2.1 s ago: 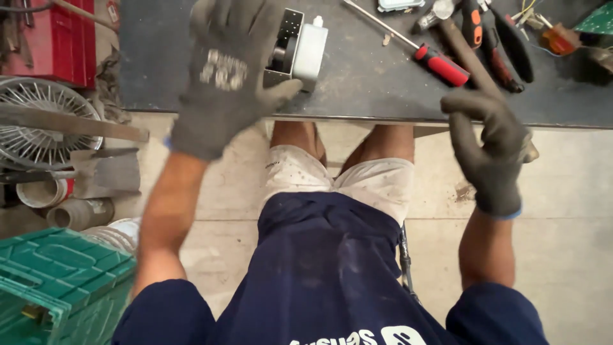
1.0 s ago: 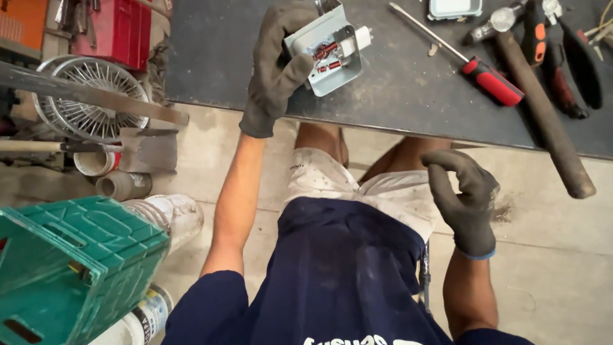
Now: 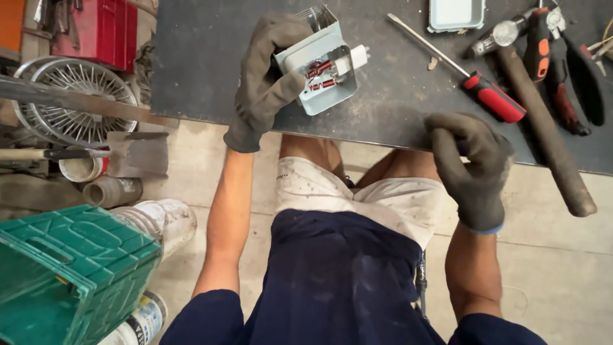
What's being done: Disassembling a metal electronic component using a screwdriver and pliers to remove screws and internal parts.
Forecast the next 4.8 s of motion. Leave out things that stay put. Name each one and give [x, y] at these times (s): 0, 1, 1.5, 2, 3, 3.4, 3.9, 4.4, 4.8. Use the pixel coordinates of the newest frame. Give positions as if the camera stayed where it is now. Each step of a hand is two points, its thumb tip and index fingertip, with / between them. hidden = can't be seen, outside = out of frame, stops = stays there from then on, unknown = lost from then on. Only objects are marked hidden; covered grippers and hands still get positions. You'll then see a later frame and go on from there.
pale grey metal magnetron housing: [320, 65] [330, 75] [328, 75] [320, 78] [332, 77] [336, 75] [338, 71] [351, 86] [358, 89]
black and red cutting pliers: [571, 73] [574, 68] hidden hidden hidden hidden hidden hidden [427, 121]
left hand: [300, 75]/[310, 41] [313, 76]/[318, 47] [313, 78]/[315, 47] [305, 81]/[313, 50] [313, 78]/[308, 25] [317, 74]/[313, 25] [321, 73]/[315, 25] [348, 118]/[340, 62] [371, 146]/[351, 87]
right hand: [442, 128]/[430, 122] [561, 106]/[583, 90] unknown

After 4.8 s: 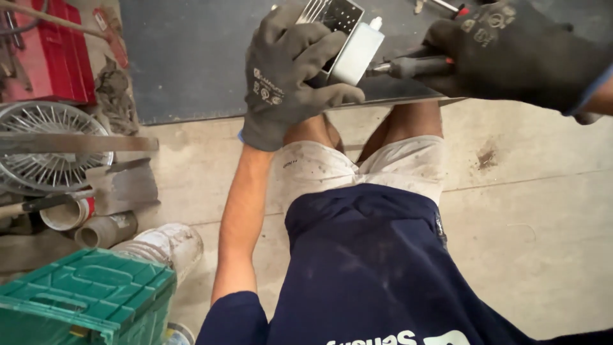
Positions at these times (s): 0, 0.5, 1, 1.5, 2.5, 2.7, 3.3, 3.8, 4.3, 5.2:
pale grey metal magnetron housing: [347, 43] [338, 38] [322, 35] [323, 39] [324, 39] [323, 38] [327, 37] [326, 39] [331, 34] [335, 64]
black and red cutting pliers: [418, 66] [408, 76] [390, 102] [370, 99] [371, 97] [369, 96] [370, 91] [411, 113] [442, 6] [460, 9]
left hand: [371, 100]/[340, 41] [340, 71]/[323, 37] [302, 39]/[296, 4] [303, 45]/[294, 5] [305, 47]/[298, 8] [307, 45]/[300, 6] [314, 49]/[302, 9] [298, 35]/[300, 6] [330, 52]/[304, 13] [316, 88]/[275, 4]
right hand: [440, 79]/[441, 54] [418, 82]/[448, 58] [409, 111]/[418, 151] [377, 112]/[374, 154] [371, 110]/[383, 154] [368, 107]/[378, 142] [352, 116]/[381, 133] [423, 138]/[400, 120] [447, 46]/outside [342, 91]/[369, 37]

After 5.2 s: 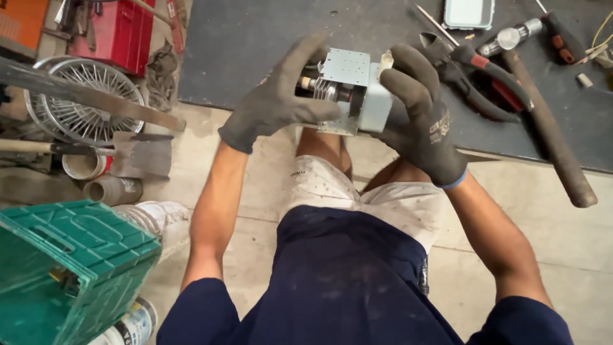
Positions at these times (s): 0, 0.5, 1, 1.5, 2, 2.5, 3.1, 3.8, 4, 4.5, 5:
pale grey metal magnetron housing: [358, 92] [370, 100] [394, 120] [392, 115] [398, 92] [455, 76] [436, 89] [405, 118] [398, 121] [409, 99] [411, 91]
finned magnetron core with pink tip: [324, 88] [331, 101] [360, 122] [360, 121] [237, 18] [250, 35] [261, 49] stops
dark ring magnet: hidden hidden hidden hidden [390, 103] [438, 75] [433, 89] [386, 84] [374, 83] [349, 81] [248, 154]
left hand: [338, 107]/[323, 32] [358, 125]/[324, 47] [364, 150]/[369, 73] [368, 151]/[366, 76] [261, 21]/[230, 5] unknown
right hand: [359, 116]/[391, 77] [357, 133]/[404, 92] [380, 159]/[381, 75] [376, 156]/[383, 72] [391, 118]/[402, 42] [479, 82]/[478, 6] [430, 123]/[473, 50] [408, 123]/[374, 85] [387, 124]/[356, 94] [419, 114]/[409, 62] [419, 108]/[416, 53]

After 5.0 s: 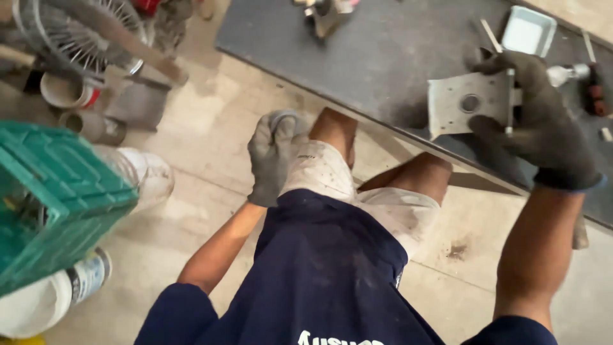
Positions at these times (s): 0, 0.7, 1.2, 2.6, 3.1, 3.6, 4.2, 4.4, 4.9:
pale grey metal magnetron housing: [473, 102] [484, 101] [483, 100] [478, 100] [484, 104] [485, 101] [483, 123] [523, 150] [484, 120]
dark ring magnet: [285, 124] [271, 87] hidden hidden hidden hidden hidden hidden hidden
left hand: [291, 118]/[291, 113] [268, 96]/[273, 81] [277, 81]/[277, 58] [265, 85]/[283, 82] [258, 117]/[257, 113] [287, 158]/[289, 127] [369, 169]/[374, 137] [418, 175]/[418, 113] [452, 122]/[450, 73]
right hand: [474, 121]/[492, 65] [478, 122]/[510, 57] [475, 121]/[507, 54] [473, 117]/[504, 55] [476, 120]/[510, 52] [478, 119]/[512, 59] [488, 143]/[517, 93] [501, 167]/[564, 129] [472, 153]/[521, 94]

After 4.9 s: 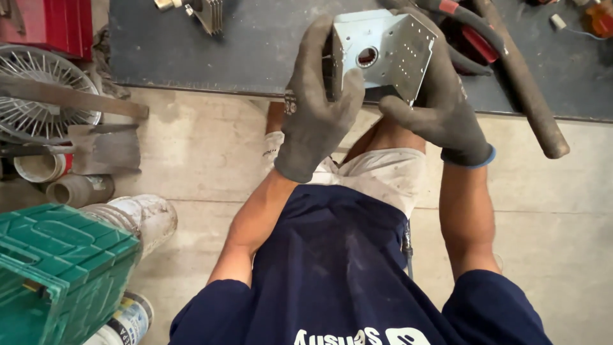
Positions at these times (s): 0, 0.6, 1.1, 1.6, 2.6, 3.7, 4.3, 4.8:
pale grey metal magnetron housing: [379, 58] [397, 36] [395, 56] [358, 40] [387, 29] [418, 38] [416, 39] [398, 45]
black and red cutting pliers: [460, 29] [460, 29] [460, 29] [460, 29] [456, 16] [452, 104] [439, 105] [408, 119]
left hand: [352, 71]/[328, 18] [386, 110]/[357, 55] [394, 104]/[381, 49] [333, 70]/[344, 26] [378, 50]/[378, 12] [373, 63]/[426, 12] [373, 63]/[424, 9] [366, 63]/[395, 46]
right hand: [378, 98]/[404, 13] [392, 98]/outside [378, 102]/outside [343, 87]/[420, 4] [439, 45]/[456, 26] [457, 128]/[436, 160] [443, 113]/[394, 127] [375, 143]/[375, 152]

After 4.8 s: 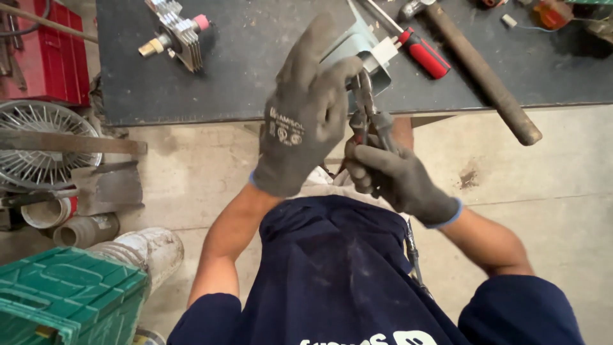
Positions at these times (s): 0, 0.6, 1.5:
pale grey metal magnetron housing: [359, 59] [375, 71] [376, 57]
black and red cutting pliers: [370, 125] [372, 134] [407, 151]
left hand: [334, 78]/[355, 60] [368, 89]/[363, 81] [363, 55]/[355, 38]
right hand: [355, 150]/[356, 158] [351, 152]/[352, 170] [376, 164]/[365, 153]

